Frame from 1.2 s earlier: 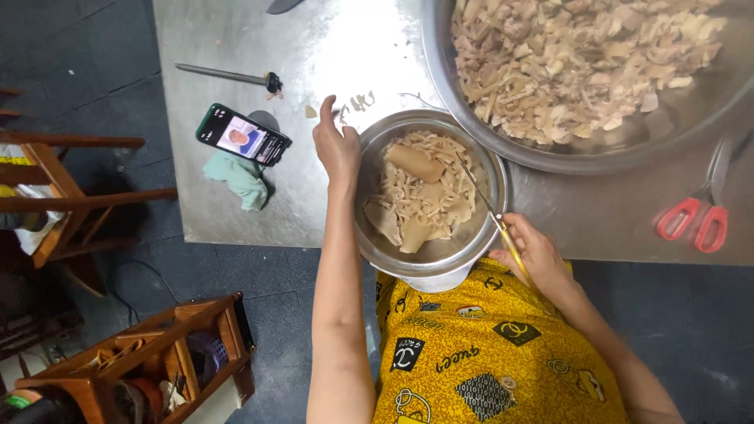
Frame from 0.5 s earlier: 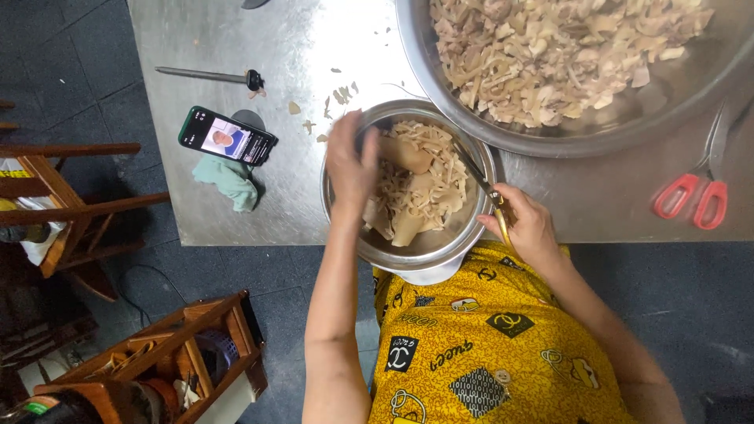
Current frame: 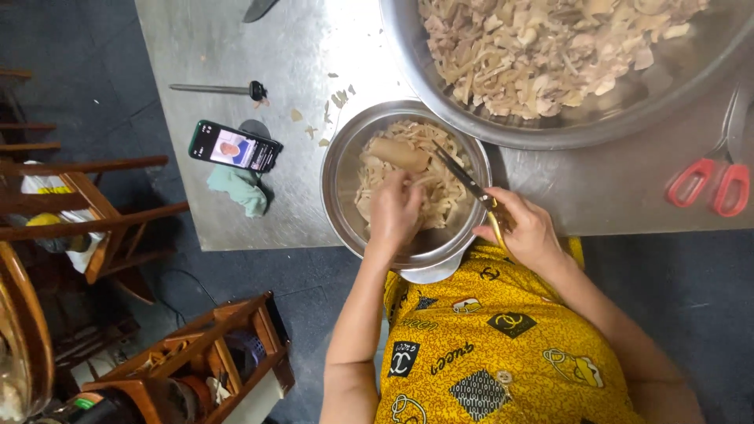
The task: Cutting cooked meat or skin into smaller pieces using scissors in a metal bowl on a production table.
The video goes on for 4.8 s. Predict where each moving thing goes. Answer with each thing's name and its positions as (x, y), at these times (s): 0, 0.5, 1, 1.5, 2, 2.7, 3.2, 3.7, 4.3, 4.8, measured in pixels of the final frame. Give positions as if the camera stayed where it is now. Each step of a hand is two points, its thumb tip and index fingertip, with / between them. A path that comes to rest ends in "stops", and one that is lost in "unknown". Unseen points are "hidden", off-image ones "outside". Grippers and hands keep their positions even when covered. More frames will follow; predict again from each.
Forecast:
gold-handled scissors: (484, 199) (471, 203) (449, 199) (445, 191) (422, 177) (404, 155) (383, 128) (387, 116) (439, 177) (463, 204)
flat pale piece of cooked skin: hidden (411, 197) (407, 219) (408, 216) (368, 198) (347, 174) (333, 159) hidden hidden (401, 215)
left hand: (423, 188)/(416, 180) (406, 202)/(402, 179) (406, 202)/(403, 180) (405, 197)/(406, 189) (363, 180)/(365, 178) (340, 156)/(346, 154) (325, 156)/(307, 137) (339, 152)/(321, 116) (381, 164)/(371, 151) (407, 178)/(401, 169)
right hand: (474, 227)/(486, 190) (464, 240)/(489, 195) (455, 233)/(468, 192) (458, 218)/(461, 180) (441, 209)/(439, 166) (437, 176)/(414, 148) (401, 157)/(400, 121) (423, 138)/(404, 100) (434, 227)/(449, 169) (453, 249)/(468, 195)

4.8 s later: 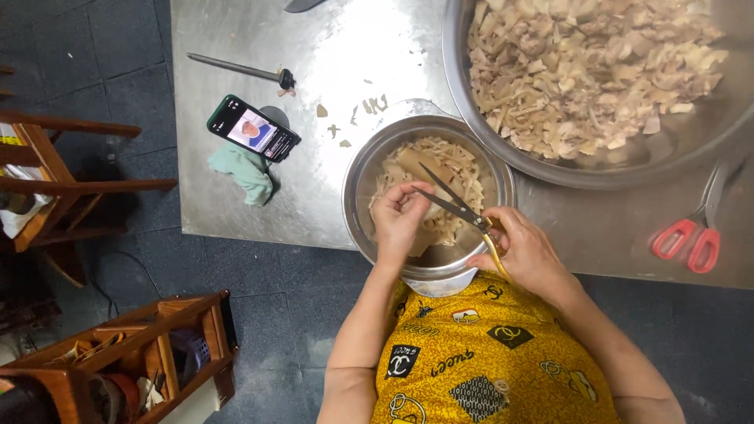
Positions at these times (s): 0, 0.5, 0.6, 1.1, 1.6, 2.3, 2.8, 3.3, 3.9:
gold-handled scissors: (479, 223) (481, 225) (483, 227) (489, 230) stops
flat pale piece of cooked skin: (421, 224) (432, 217) (434, 216) (429, 220) (432, 223) (436, 210) (438, 217) (442, 206) (446, 221)
left hand: (434, 189)/(429, 179) (444, 196)/(440, 185) (439, 196)/(436, 186) (435, 196)/(427, 183) (450, 202)/(442, 184) (434, 196)/(431, 188) (444, 206)/(440, 199) (438, 199)/(435, 191) (451, 206)/(447, 198)
right hand: (465, 263)/(483, 215) (469, 266)/(482, 224) (473, 262)/(484, 227) (475, 272)/(494, 226) (474, 268)/(491, 228) (479, 266)/(490, 238) (475, 267)/(490, 235) (479, 271)/(490, 247) (475, 272)/(492, 233)

